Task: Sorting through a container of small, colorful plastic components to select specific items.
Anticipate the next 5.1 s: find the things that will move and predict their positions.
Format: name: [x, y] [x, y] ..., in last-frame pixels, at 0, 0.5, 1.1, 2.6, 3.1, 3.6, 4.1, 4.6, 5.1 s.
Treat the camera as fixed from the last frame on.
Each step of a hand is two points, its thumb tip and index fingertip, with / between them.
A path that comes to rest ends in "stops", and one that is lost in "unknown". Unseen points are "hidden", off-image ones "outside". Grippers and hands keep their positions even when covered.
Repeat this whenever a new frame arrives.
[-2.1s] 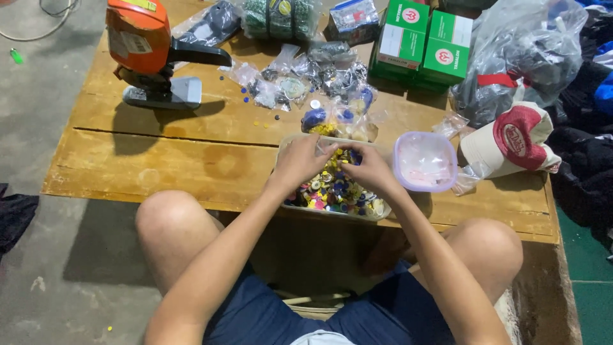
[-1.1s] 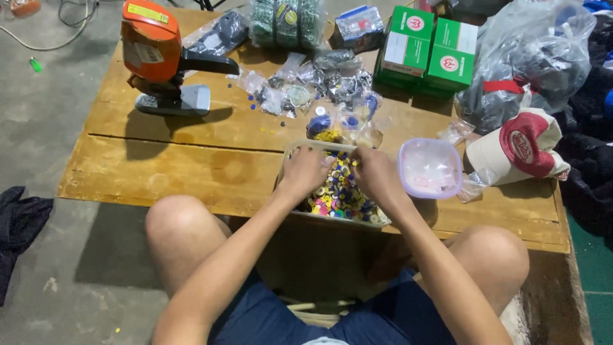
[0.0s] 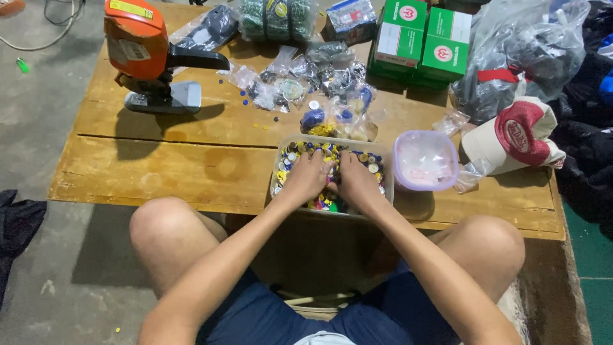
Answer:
left hand: [333, 163]/[320, 161] [328, 153]/[319, 166] [324, 155]/[318, 159] [315, 157]/[328, 155] [322, 158]/[331, 149] [308, 163]/[322, 155] [300, 158]/[314, 149] [313, 161]/[322, 162] [311, 158]/[319, 145]
right hand: [328, 188]/[341, 157] [334, 172]/[340, 159] [350, 160]/[344, 153] [340, 169]/[338, 160] [351, 159]/[352, 154] [349, 169]/[348, 164] [342, 168]/[339, 162] [342, 178]/[338, 179] [340, 168]/[336, 163]

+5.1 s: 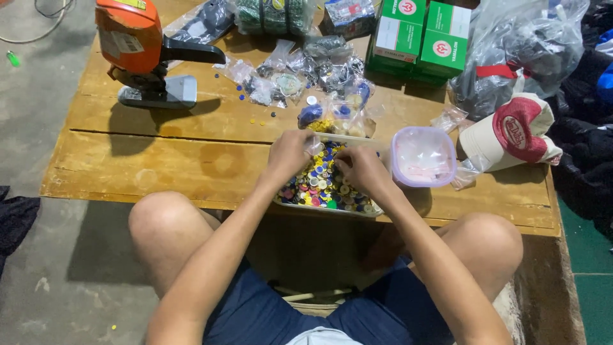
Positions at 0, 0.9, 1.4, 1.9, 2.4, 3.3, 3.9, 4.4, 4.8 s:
small clear plastic bag: [313, 147] [321, 162] [318, 148] [317, 144] [322, 149] [332, 146] hidden hidden hidden
left hand: [309, 153]/[317, 140] [309, 164]/[321, 161] [324, 149]/[327, 143] [331, 148]/[327, 136] [334, 151]/[328, 145] [323, 158]/[326, 149] [323, 158]/[322, 156] [333, 157]/[330, 155] [339, 162]/[333, 161]
right hand: [338, 163]/[335, 158] [334, 166]/[330, 164] [332, 153]/[333, 148] [333, 148]/[333, 145] [337, 140]/[337, 135] [336, 154]/[333, 141] [316, 188]/[297, 181] [308, 191]/[307, 174] [306, 193]/[304, 179]

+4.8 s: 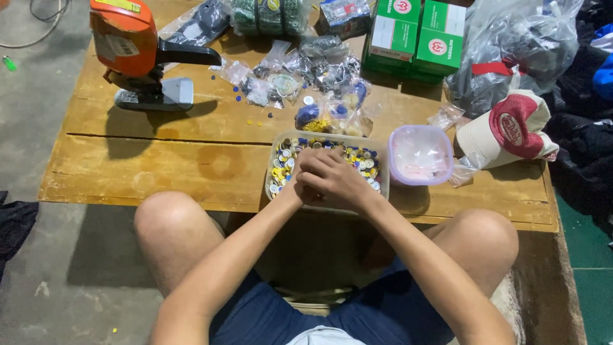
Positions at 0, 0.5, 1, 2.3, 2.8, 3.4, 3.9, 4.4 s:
small clear plastic bag: hidden hidden [302, 141] [311, 143] [310, 140] [311, 147] stops
left hand: [336, 161]/[331, 161] [322, 132]/[313, 155] [313, 118]/[303, 129] [318, 135]/[316, 146] [317, 131]/[317, 136] [319, 160]/[310, 139] [316, 154]/[310, 140] [320, 162]/[315, 142]
right hand: [304, 193]/[301, 179] [325, 159]/[332, 158] [331, 157]/[329, 157] [345, 162]/[336, 154] [348, 160]/[331, 149] [332, 164]/[327, 153] [328, 169]/[321, 162] [332, 147]/[332, 141]

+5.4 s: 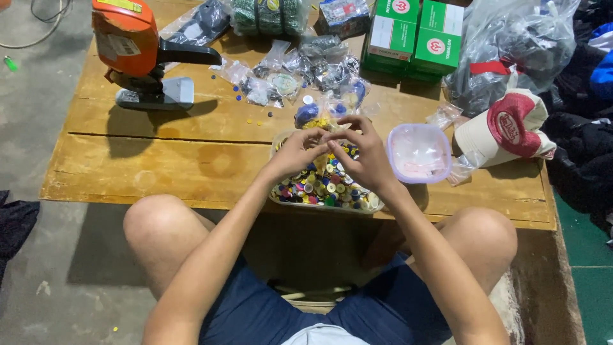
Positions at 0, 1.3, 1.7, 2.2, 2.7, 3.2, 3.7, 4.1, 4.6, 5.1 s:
small clear plastic bag: [318, 141] [320, 147] [316, 146] [312, 148] [318, 146] [318, 149] [320, 157] [315, 160] [320, 159] [317, 147]
left hand: [331, 148]/[337, 141] [323, 155]/[320, 148] [316, 151]/[316, 140] [304, 151]/[312, 143] [319, 152]/[321, 142] [314, 156]/[317, 148] [320, 169]/[314, 164] [313, 166]/[313, 158] [321, 171]/[318, 156] [324, 156]/[318, 135]
right hand: [331, 142]/[328, 138] [335, 151]/[329, 142] [339, 154]/[334, 145] [342, 159]/[337, 153] [344, 157]/[329, 151] [337, 163]/[326, 158] [329, 166]/[325, 161] [334, 174]/[329, 164] [328, 172]/[324, 165] [334, 146]/[336, 139]

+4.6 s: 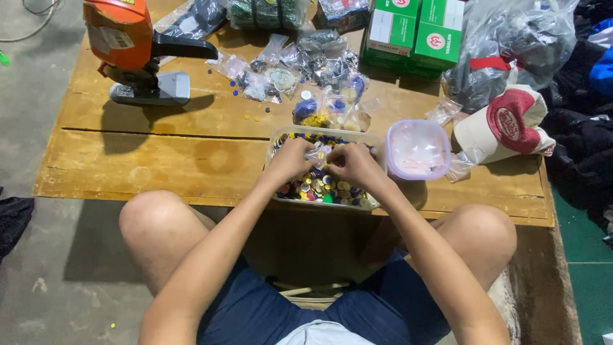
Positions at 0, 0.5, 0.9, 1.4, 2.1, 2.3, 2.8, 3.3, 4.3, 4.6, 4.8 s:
left hand: [319, 167]/[317, 153] [322, 152]/[316, 131] [329, 148]/[326, 133] [328, 158]/[325, 141] [322, 155]/[324, 141] [324, 155]/[325, 142] [327, 155]/[324, 141] [325, 153]/[321, 141] [315, 156]/[314, 146] [317, 155]/[314, 148] [313, 163]/[310, 154]
right hand: [326, 169]/[323, 161] [332, 142]/[335, 135] [334, 144]/[334, 134] [330, 142]/[332, 132] [327, 147]/[322, 136] [328, 147]/[325, 132] [331, 144]/[331, 117] [339, 145]/[337, 132] [325, 164]/[323, 156] [326, 161]/[322, 154] [322, 164]/[319, 156]

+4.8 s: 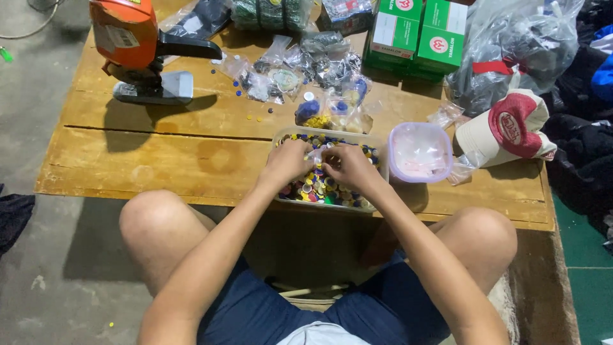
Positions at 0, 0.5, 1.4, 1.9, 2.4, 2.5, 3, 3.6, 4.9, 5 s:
small clear plastic bag: [314, 156] [318, 154] [317, 143] [323, 149] [326, 150] [325, 149] [325, 147] [328, 149] [328, 141] [327, 140]
small yellow plastic button: hidden [322, 164] [336, 142] [331, 143] hidden hidden hidden hidden hidden hidden
left hand: [315, 164]/[312, 155] [320, 164]/[316, 159] [327, 142]/[326, 142] [332, 158]/[329, 148] [328, 147]/[324, 155] [329, 147]/[324, 154] [328, 151]/[320, 153] [338, 155]/[332, 156] [342, 139]/[342, 143] [344, 143]/[340, 141]
right hand: [324, 165]/[321, 158] [321, 168]/[322, 158] [328, 146]/[331, 136] [327, 148]/[329, 133] [329, 153]/[329, 139] [327, 151]/[329, 138] [335, 142]/[334, 129] [335, 145]/[334, 130] [343, 133]/[343, 126] [351, 138]/[347, 128]

